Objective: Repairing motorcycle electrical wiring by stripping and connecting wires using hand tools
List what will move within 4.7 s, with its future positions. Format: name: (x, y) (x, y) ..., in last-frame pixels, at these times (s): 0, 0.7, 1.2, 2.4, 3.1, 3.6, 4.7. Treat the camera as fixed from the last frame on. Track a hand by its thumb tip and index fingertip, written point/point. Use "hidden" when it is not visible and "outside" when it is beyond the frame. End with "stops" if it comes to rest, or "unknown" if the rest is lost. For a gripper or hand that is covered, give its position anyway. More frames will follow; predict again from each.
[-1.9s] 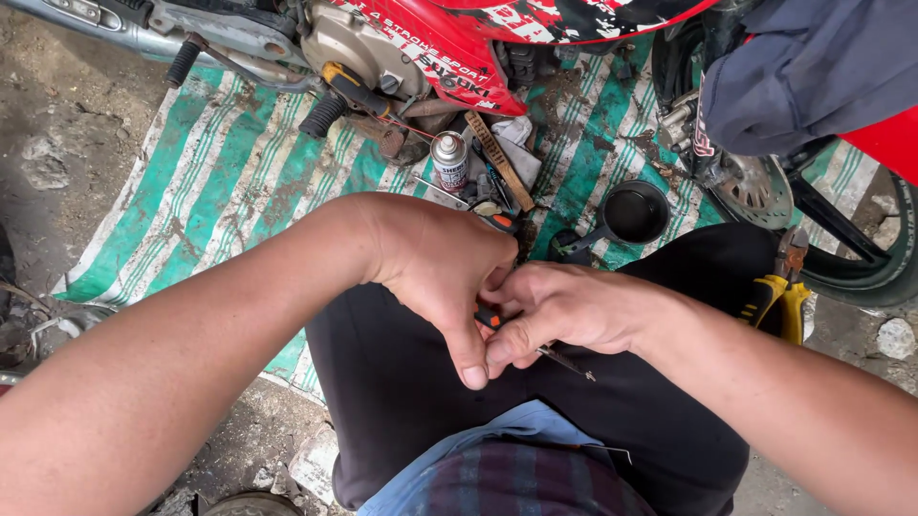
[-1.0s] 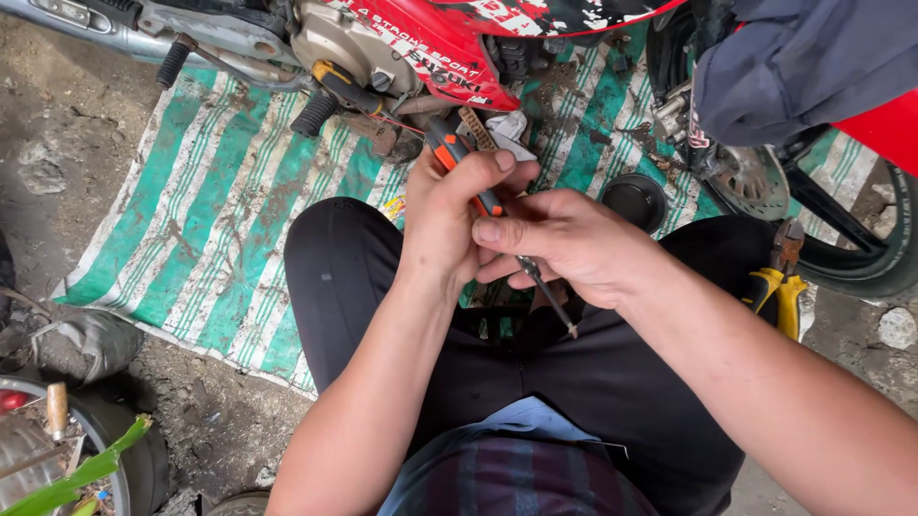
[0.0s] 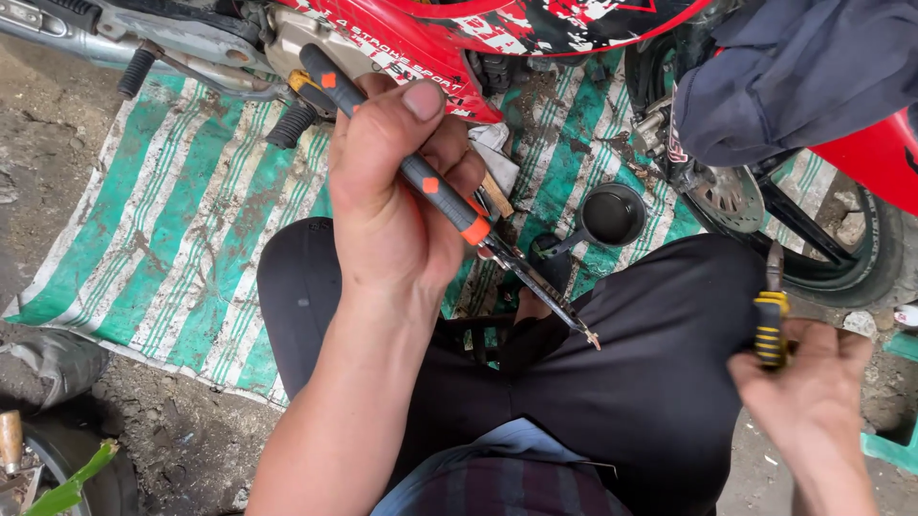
orange and black wire stripper: (460, 215) (418, 257) (394, 254) (438, 268) (438, 272) (428, 248) (406, 244)
yellow-handled cutting pliers: (772, 308) (700, 384) (691, 373) (701, 391) (687, 383) (661, 381) (668, 388)
small brass wire terminal: (594, 340) (556, 328) (517, 307) (513, 354) (520, 366) (514, 386) (540, 390)
left hand: (417, 104)/(384, 135) (382, 167)/(310, 119) (369, 165)/(277, 109) (414, 156)/(319, 110) (449, 169)/(357, 126) (429, 148)/(375, 101) (376, 149)/(336, 146)
right hand: (749, 362)/(793, 339) (717, 456)/(739, 448) (736, 459)/(750, 448) (763, 470)/(783, 458) (763, 466)/(762, 435) (735, 439)/(732, 416) (708, 448)/(679, 423)

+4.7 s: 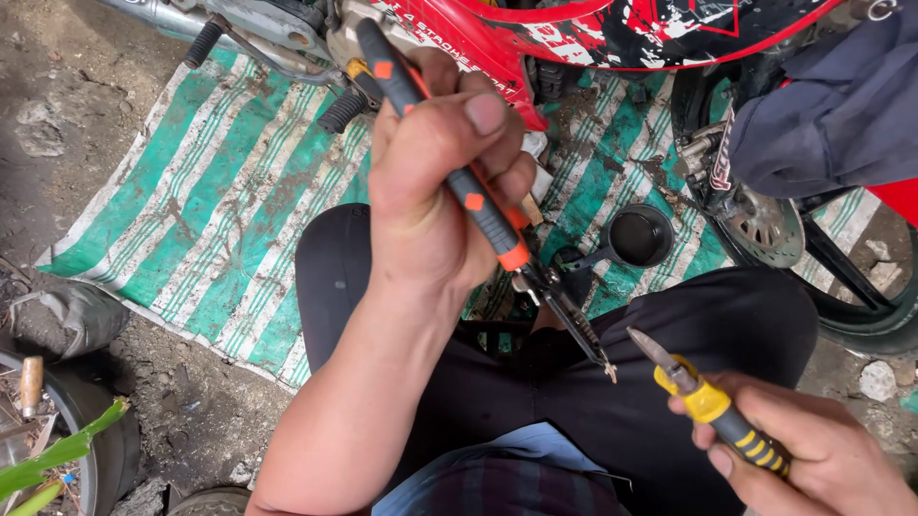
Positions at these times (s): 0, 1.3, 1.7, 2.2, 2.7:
orange and black wire stripper: (491, 218) (445, 273) (440, 282) (441, 288) (444, 293)
yellow-handled cutting pliers: (703, 398) (647, 437) (646, 425) stops
small brass wire terminal: (611, 373) (646, 292) (640, 287) stops
left hand: (480, 121)/(438, 114) (351, 219)/(293, 183) (346, 248)/(273, 204) (344, 254)/(273, 219) (357, 256)/(277, 221)
right hand: (727, 466)/(700, 438) outside/(656, 440) outside/(641, 439) (690, 511)/(641, 457) (665, 502)/(644, 464)

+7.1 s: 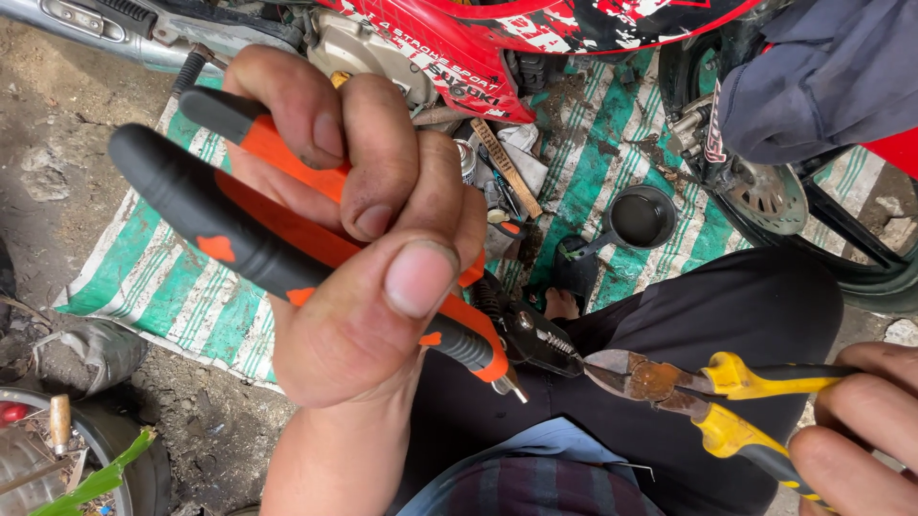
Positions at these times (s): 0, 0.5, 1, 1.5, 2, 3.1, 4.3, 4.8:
orange and black wire stripper: (448, 318) (455, 316) (460, 316) (431, 294) (428, 284) (428, 290) (505, 217) (521, 219)
yellow-handled cutting pliers: hidden hidden (719, 398) (707, 399) (704, 392) (712, 393) (699, 412) (698, 414)
left hand: (417, 265)/(309, 144) (430, 263)/(316, 147) (441, 259)/(331, 150) (393, 229)/(332, 141) (391, 203)/(348, 129) (404, 212)/(324, 132) (520, 123)/(477, 129) (544, 129)/(524, 149)

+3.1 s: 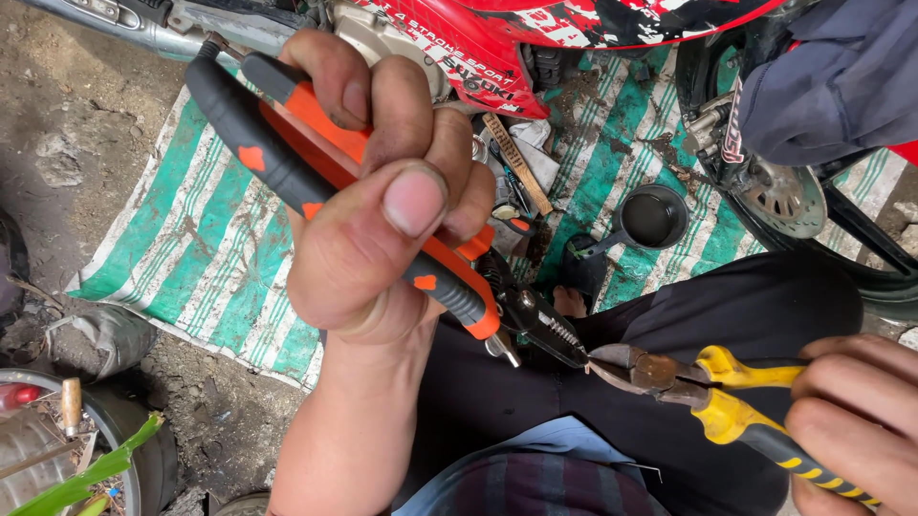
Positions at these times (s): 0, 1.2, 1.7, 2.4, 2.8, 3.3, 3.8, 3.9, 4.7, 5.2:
orange and black wire stripper: (445, 275) (521, 206) (537, 209) (461, 257) (476, 254) (479, 252) (478, 255) (478, 258) (485, 345) (473, 362)
yellow-handled cutting pliers: (721, 393) (707, 411) (706, 414) (678, 385) (678, 390) (679, 387) (675, 390) (676, 392) (642, 437) (633, 430)
small brass wire terminal: (588, 367) (585, 383) (585, 390) (607, 317) (609, 319) (609, 315) (605, 320) (606, 321) (608, 343) (605, 341)
left hand: (423, 195)/(346, 112) (540, 111)/(496, 116) (564, 118)/(543, 138) (405, 198)/(413, 216) (433, 199)/(422, 195) (443, 196)/(422, 202) (444, 200)/(418, 197) (444, 203)/(416, 202) (428, 342)/(348, 270) (406, 378)/(315, 306)
right hand: (778, 482)/(800, 451) (770, 485)/(779, 473) (767, 475)/(784, 471) (713, 449)/(720, 445) (713, 454)/(723, 449) (721, 456)/(731, 453) (716, 456)/(729, 453) (714, 458)/(724, 451) (648, 498)/(655, 475) (626, 484)/(641, 463)

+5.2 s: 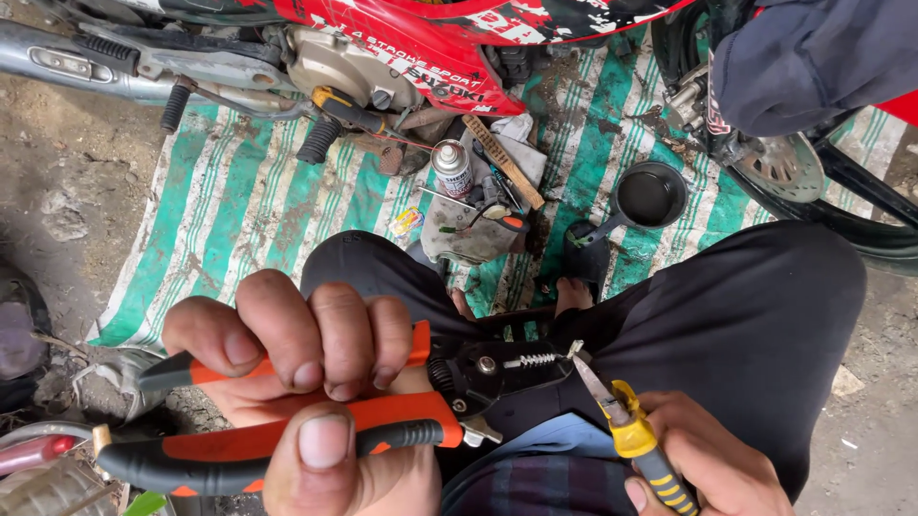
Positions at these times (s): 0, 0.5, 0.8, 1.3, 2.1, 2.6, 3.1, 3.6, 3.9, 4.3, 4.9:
orange and black wire stripper: (402, 398) (389, 397) (389, 391) (378, 353) (372, 327) (377, 323) (382, 288) (404, 388) (435, 415) (448, 443) (389, 421)
yellow-handled cutting pliers: (633, 431) (636, 428) (639, 426) (637, 426) (641, 416) (632, 411) (654, 375) (664, 381) (672, 387) (669, 389) (684, 404)
small brass wire terminal: (575, 348) (572, 349) (575, 350) (576, 355) (560, 337) (564, 342) (579, 321) (584, 328) (590, 332) (585, 337) (590, 373)
left hand: (328, 424)/(236, 364) (320, 413)/(232, 350) (321, 403)/(236, 340) (294, 323)/(257, 285) (294, 290)/(268, 270) (310, 284)/(280, 261) (322, 264)/(304, 199) (436, 398)/(320, 329) (485, 418)/(385, 330) (506, 463)/(454, 340) (579, 379)/(608, 356)
right hand: (631, 487)/(644, 464) (633, 477)/(650, 462) (637, 470)/(652, 462) (636, 464)/(641, 459) (643, 468)/(649, 454) (642, 462)/(660, 455) (673, 428)/(674, 412) (688, 430)/(696, 428) (703, 439)/(707, 429) (702, 441)/(713, 434) (728, 451)/(718, 434)

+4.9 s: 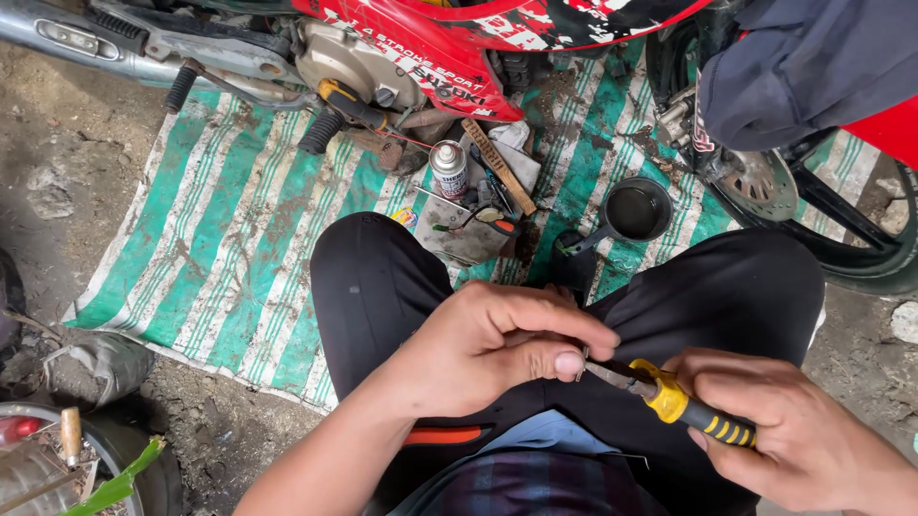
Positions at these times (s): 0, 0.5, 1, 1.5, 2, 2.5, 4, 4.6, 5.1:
orange and black wire stripper: (423, 436) (423, 436) (423, 436) (423, 436) (423, 436) (423, 436) (423, 436) (423, 436) (400, 411)
yellow-handled cutting pliers: (668, 398) (703, 386) (697, 382) (701, 385) (706, 390) (705, 391) (690, 382) (683, 366) (672, 375)
small brass wire terminal: (582, 363) (579, 342) (589, 365) (592, 368) (596, 369) (588, 365) (591, 374) (586, 336) (589, 338)
left hand: (574, 362)/(603, 342) (562, 320)/(577, 294) (572, 343)/(589, 317) (577, 348)/(592, 321) (581, 346)/(595, 319) (573, 346)/(592, 368) (577, 354)/(575, 386) (561, 362)/(562, 371) (417, 455)/(414, 402)
right hand: (708, 445)/(700, 428) (715, 414)/(740, 422) (711, 398)/(729, 395) (718, 405)/(733, 392) (725, 407)/(738, 397) (745, 386)/(746, 396) (703, 419)/(721, 403) (700, 397)/(710, 384) (677, 399)/(691, 394)

